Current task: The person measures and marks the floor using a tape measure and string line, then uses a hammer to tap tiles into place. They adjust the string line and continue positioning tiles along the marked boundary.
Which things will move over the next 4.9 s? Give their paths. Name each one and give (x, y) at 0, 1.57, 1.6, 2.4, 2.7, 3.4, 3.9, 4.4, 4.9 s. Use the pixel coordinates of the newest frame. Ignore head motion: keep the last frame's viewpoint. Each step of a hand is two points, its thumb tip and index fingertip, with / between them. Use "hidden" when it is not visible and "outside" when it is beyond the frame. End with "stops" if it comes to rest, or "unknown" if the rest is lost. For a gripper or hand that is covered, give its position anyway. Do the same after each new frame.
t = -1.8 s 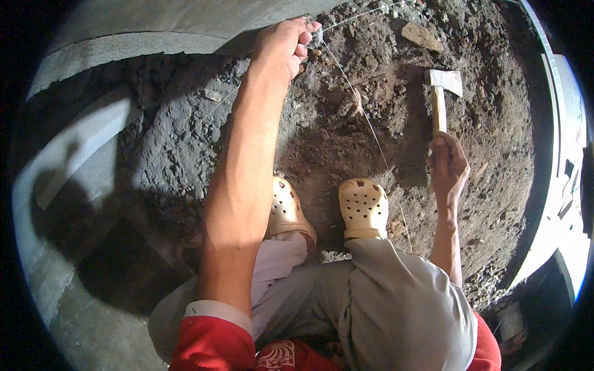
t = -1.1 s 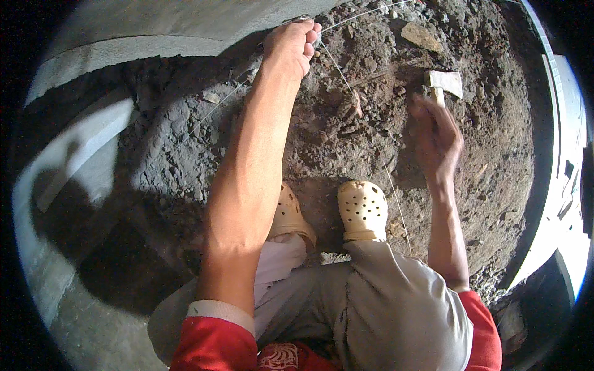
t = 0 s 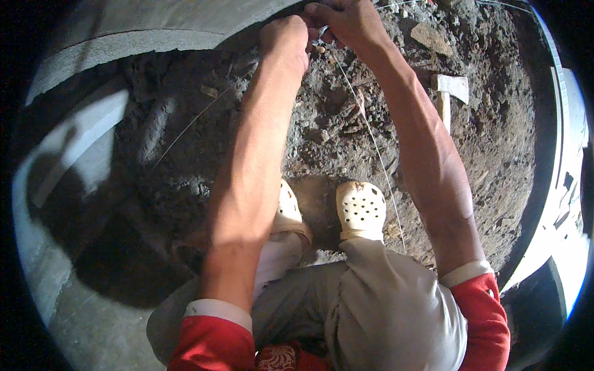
white string line: (360, 107) (360, 102) (360, 102) (362, 108) (363, 109) (366, 111) (370, 120) (362, 106) (361, 103)
left hand: (293, 20)/(300, 14) (307, 21)/(310, 16) (307, 20)/(310, 16) (309, 24)/(308, 16) (315, 24)/(313, 18) (316, 25)/(313, 17) (313, 23)/(314, 21) (304, 19)/(307, 13) (305, 17)/(307, 14)
right hand: (319, 6)/(319, 13) (414, 132)/(411, 127) (413, 130)/(411, 125) (327, 6)/(320, 11) (327, 7)/(323, 12) (338, 29)/(327, 13) (377, 35)/(370, 33) (458, 162)/(451, 158) (453, 157)/(446, 153)

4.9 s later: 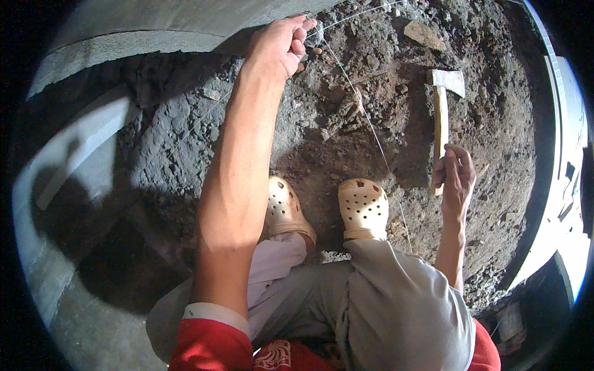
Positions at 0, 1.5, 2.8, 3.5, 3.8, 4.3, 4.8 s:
left hand: (302, 20)/(303, 17) (319, 23)/(318, 16) (309, 25)/(310, 16) (309, 24)/(309, 15) (300, 32)/(306, 23) (305, 25)/(301, 21) (302, 21)/(301, 19)
right hand: (452, 151)/(445, 148) (319, 7)/(314, 14) (326, 22)/(319, 11) (312, 19)/(312, 12) (322, 14)/(317, 10) (433, 128)/(426, 128) (442, 149)/(436, 145)

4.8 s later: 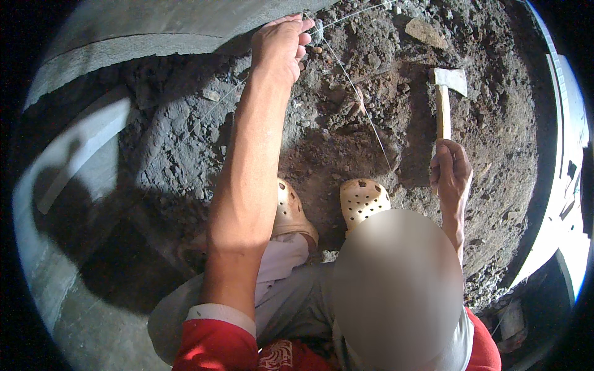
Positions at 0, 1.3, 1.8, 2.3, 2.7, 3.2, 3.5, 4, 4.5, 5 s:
hatchet with wooden handle: (444, 115) (400, 360) (343, 366) outside outside outside outside outside outside outside
white string line: (360, 102) (350, 157) (350, 157) (350, 157) (350, 157) (350, 157) (350, 157) (350, 157) (350, 157) (421, 325)
left hand: (301, 20)/(301, 17) (163, 278)/(172, 270) (198, 359)/(190, 330) outside outside outside outside outside outside outside
right hand: (445, 148)/(438, 145) (367, 350)/(372, 349) (323, 364)/(322, 362) outside/(305, 368) outside outside outside (397, 355)/(396, 352) (415, 328)/(415, 325) (421, 326)/(419, 325)

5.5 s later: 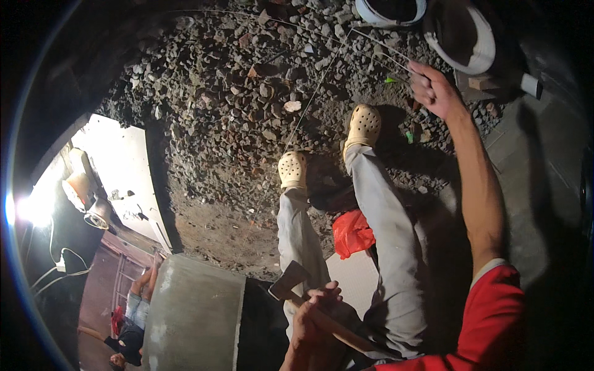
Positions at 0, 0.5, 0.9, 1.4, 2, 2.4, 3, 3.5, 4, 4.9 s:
hatchet with wooden handle: (311, 311) (333, 318) (322, 317) (249, 322) (150, 194) (125, 166) (120, 167) (123, 164) stops
white string line: (320, 82) (298, 108) (298, 108) hidden hidden hidden hidden hidden hidden hidden
left hand: (313, 301)/(324, 295) (338, 304)/(349, 297) (312, 288)/(330, 276) (278, 325)/(284, 300) (245, 293)/(246, 284) (185, 310)/(194, 300) (165, 289)/(173, 281) (159, 288)/(167, 280) (155, 285)/(168, 278) (141, 252)/(150, 248)
right hand: (414, 64)/(413, 69) (483, 116)/(490, 93) (369, 296)/(364, 270) (293, 338)/(296, 323) (184, 197)/(187, 189) (139, 167)/(143, 152) (131, 168)/(131, 157) (135, 167)/(133, 154) (140, 157)/(139, 146) (64, 193)/(64, 192)

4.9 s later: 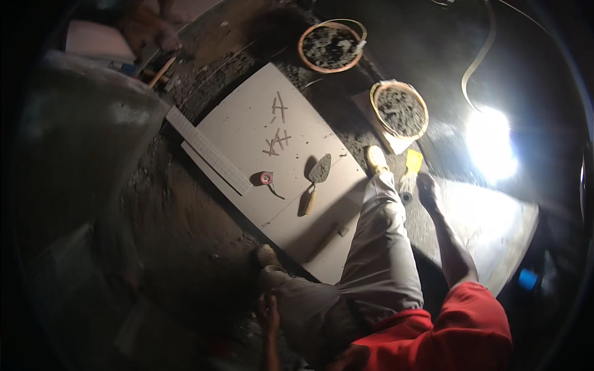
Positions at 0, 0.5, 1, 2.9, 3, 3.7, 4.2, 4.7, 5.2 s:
orange mortar bucket: (399, 111) (399, 111) (399, 111) (196, 267) (190, 275) (272, 98) (269, 123) stops
orange mortar bucket: (330, 47) (330, 47) (330, 47) (330, 47) (330, 47) (330, 47) (330, 47) (252, 47) (300, 176)
left hand: (275, 302)/(266, 294) (316, 299)/(295, 302) (324, 286)/(300, 290) (181, 298)/(186, 292) (192, 310)/(195, 304) (278, 248)/(278, 243) (276, 263)/(275, 258) (259, 250)/(272, 246) (237, 261)/(251, 237)
right hand: (417, 181)/(418, 171) (379, 114)/(382, 106) (412, 116)/(412, 109) (195, 239)/(200, 237) (195, 252)/(202, 251) (286, 131)/(282, 127) (270, 124)/(267, 104) (256, 33)/(259, 19) (184, 190)/(193, 174)

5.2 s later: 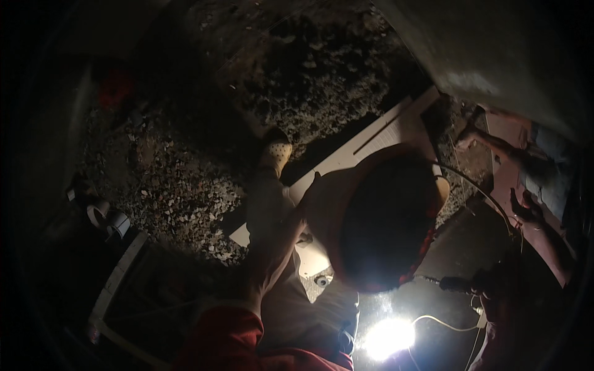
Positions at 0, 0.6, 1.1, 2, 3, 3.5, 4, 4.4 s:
orange mortar bucket: (376, 218) (293, 109) (324, 95) (261, 108) (428, 149) (421, 157) stops
left hand: (316, 170)/(339, 184) (237, 99)/(253, 99) (286, 76)/(271, 82) (189, 133)/(198, 129) (258, 238)/(251, 213) (233, 218)/(232, 190) (178, 207)/(187, 171) (128, 181)/(131, 156)
right hand: (473, 219)/(473, 220) (337, 98)/(339, 98) (362, 110)/(363, 101) (320, 135)/(320, 142) (446, 176)/(449, 173) (392, 188)/(400, 182) (218, 277)/(219, 277) (213, 246)/(206, 246)

